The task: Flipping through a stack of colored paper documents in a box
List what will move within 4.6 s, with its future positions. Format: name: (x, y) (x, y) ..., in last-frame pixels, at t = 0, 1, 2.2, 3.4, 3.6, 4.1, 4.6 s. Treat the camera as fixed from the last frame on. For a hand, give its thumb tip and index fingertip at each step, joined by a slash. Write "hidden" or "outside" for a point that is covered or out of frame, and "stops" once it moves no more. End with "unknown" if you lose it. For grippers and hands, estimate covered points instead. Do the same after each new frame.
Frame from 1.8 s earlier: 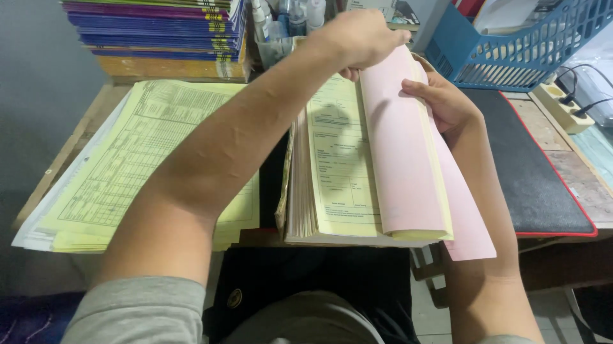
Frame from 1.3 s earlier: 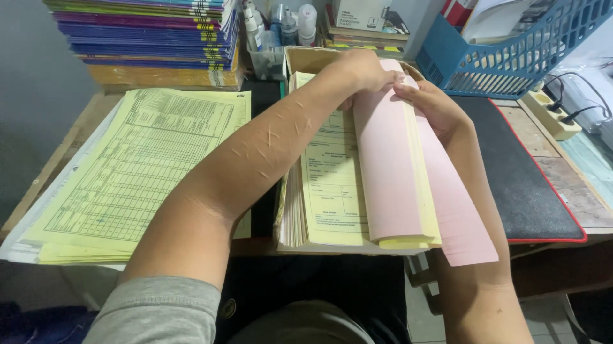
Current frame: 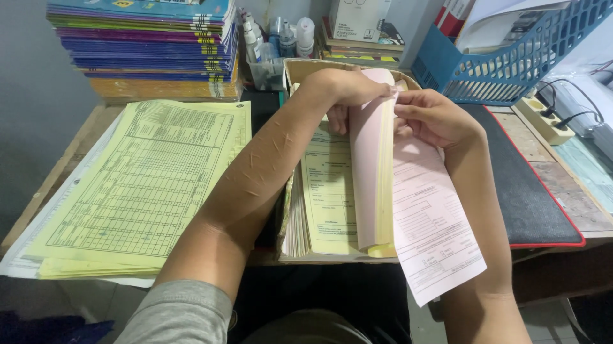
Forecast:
left hand: (392, 90)/(351, 70) (390, 95)/(361, 98) (409, 107)/(369, 118) (407, 91)/(380, 102) (388, 88)/(369, 96) (407, 118)/(367, 91) (343, 87)/(341, 40)
right hand: (399, 111)/(383, 105) (393, 91)/(383, 95) stops

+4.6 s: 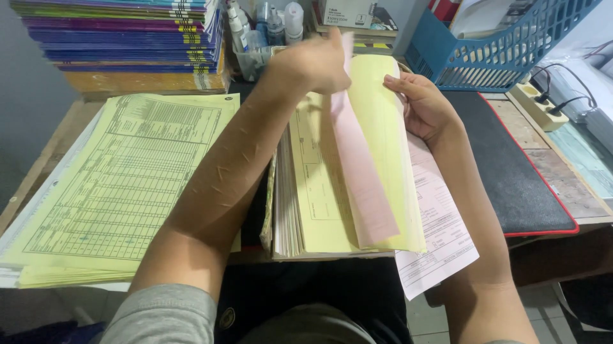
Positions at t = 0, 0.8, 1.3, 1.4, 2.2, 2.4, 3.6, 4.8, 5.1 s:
left hand: (334, 77)/(331, 26) (390, 110)/(347, 108) (408, 109)/(354, 48) (400, 112)/(360, 69) (382, 105)/(362, 70) (381, 99)/(368, 59) (388, 99)/(347, 101) (375, 82)/(362, 98) (367, 82)/(355, 90)

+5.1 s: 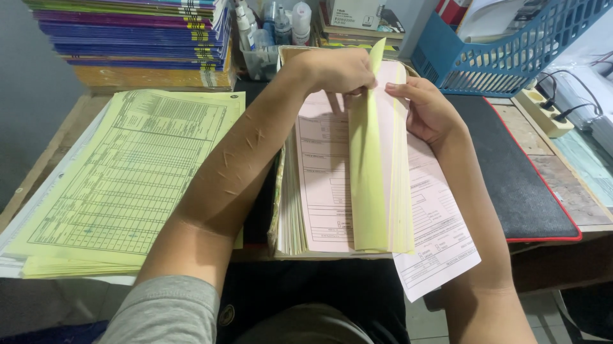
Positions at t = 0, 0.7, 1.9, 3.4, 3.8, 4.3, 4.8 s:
left hand: (373, 84)/(361, 93) (396, 112)/(365, 103) (385, 107)/(365, 108) (405, 101)/(368, 53) (394, 106)/(367, 65) (403, 107)/(391, 64) (385, 80)/(354, 37)
right hand: (386, 89)/(375, 90) (388, 86)/(380, 89) (389, 84)/(375, 87) (395, 80)/(380, 76) (396, 76)/(388, 84) (393, 79)/(387, 84) (391, 80)/(394, 87)

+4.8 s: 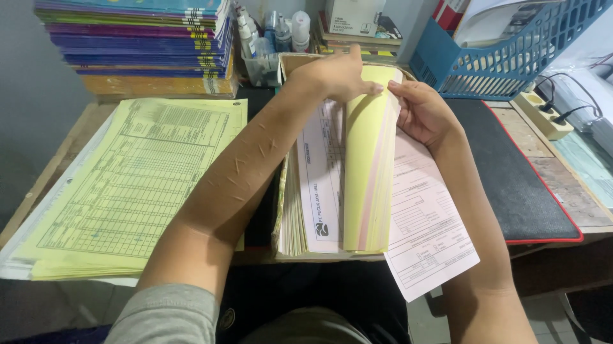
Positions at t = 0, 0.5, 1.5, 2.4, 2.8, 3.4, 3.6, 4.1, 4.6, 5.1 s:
stack of pink and yellow paper forms: (371, 161) (368, 160) (365, 158) (381, 157) (380, 155) (387, 155) (388, 157) (384, 157) (386, 156) (389, 155)
left hand: (383, 86)/(352, 45) (397, 98)/(353, 88) (400, 107)/(363, 72) (406, 200)/(387, 168) (423, 218)/(391, 164) (415, 217)/(410, 166) (399, 210)/(409, 169) (364, 194)/(354, 188) (422, 241)/(395, 174) (379, 211)/(380, 155)
right hand: (389, 86)/(392, 92) (389, 91)/(383, 91) (392, 85)/(393, 93) (396, 84)/(387, 90) (389, 87)/(380, 86) (397, 90)/(390, 93) (404, 86)/(389, 90) (404, 87)/(390, 84) stops

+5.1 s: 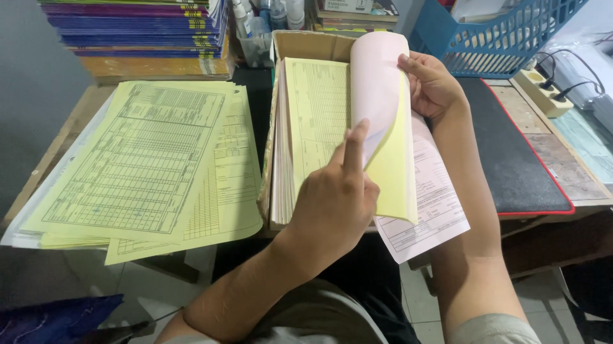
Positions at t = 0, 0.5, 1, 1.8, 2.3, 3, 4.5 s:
left hand: (366, 179)/(365, 123) (409, 212)/(382, 147) (400, 195)/(384, 145) (378, 164)/(335, 147) (399, 197)/(367, 144) (335, 186)/(360, 160) (363, 179)/(371, 141)
right hand: (400, 59)/(386, 57) (396, 60)/(386, 61) (398, 61)/(382, 56) (393, 71)/(383, 58) stops

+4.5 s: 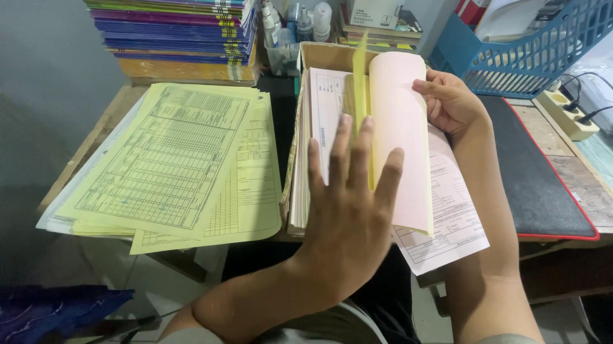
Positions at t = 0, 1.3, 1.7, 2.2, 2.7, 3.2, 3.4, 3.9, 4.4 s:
left hand: (386, 188)/(397, 152) (384, 184)/(369, 152) (414, 212)/(396, 157) (370, 191)/(380, 156) (404, 209)/(395, 166) (402, 203)/(386, 173) (380, 196)/(382, 187) (376, 197)/(373, 163) (405, 212)/(387, 166)

